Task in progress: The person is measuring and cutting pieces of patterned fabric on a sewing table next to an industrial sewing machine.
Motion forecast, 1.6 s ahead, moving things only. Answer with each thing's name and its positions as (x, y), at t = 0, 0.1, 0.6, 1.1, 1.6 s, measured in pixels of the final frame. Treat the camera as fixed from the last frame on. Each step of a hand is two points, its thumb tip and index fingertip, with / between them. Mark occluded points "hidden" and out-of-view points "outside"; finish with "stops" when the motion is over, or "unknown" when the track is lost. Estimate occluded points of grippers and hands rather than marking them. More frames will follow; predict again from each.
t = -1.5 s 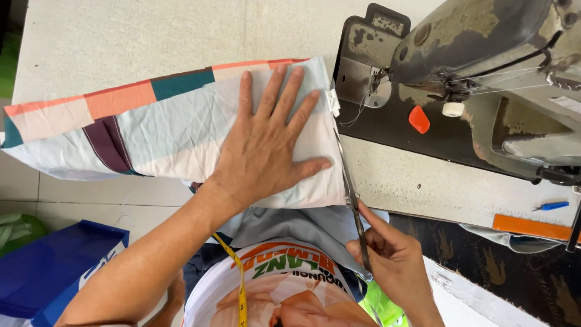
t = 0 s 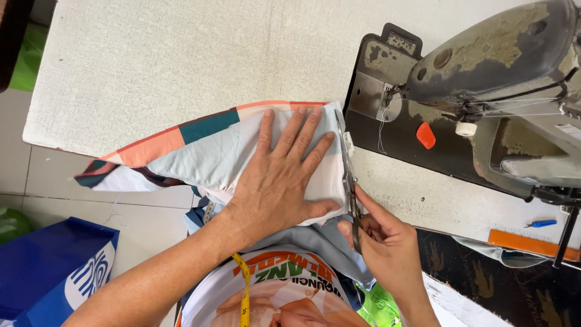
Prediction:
patterned patchwork fabric piece: (227, 156) (226, 156) (275, 175) (271, 181) (273, 183)
metal tailor's scissors: (350, 186) (351, 186) (361, 192) stops
left hand: (338, 208)/(332, 133) (338, 207)/(332, 133) (344, 121)/(335, 112) (344, 118)/(331, 134) (343, 122)/(325, 138)
right hand: (343, 228)/(358, 187) (343, 227)/(359, 186) (355, 235)/(371, 194) (357, 238)/(374, 190) (352, 238)/(369, 194)

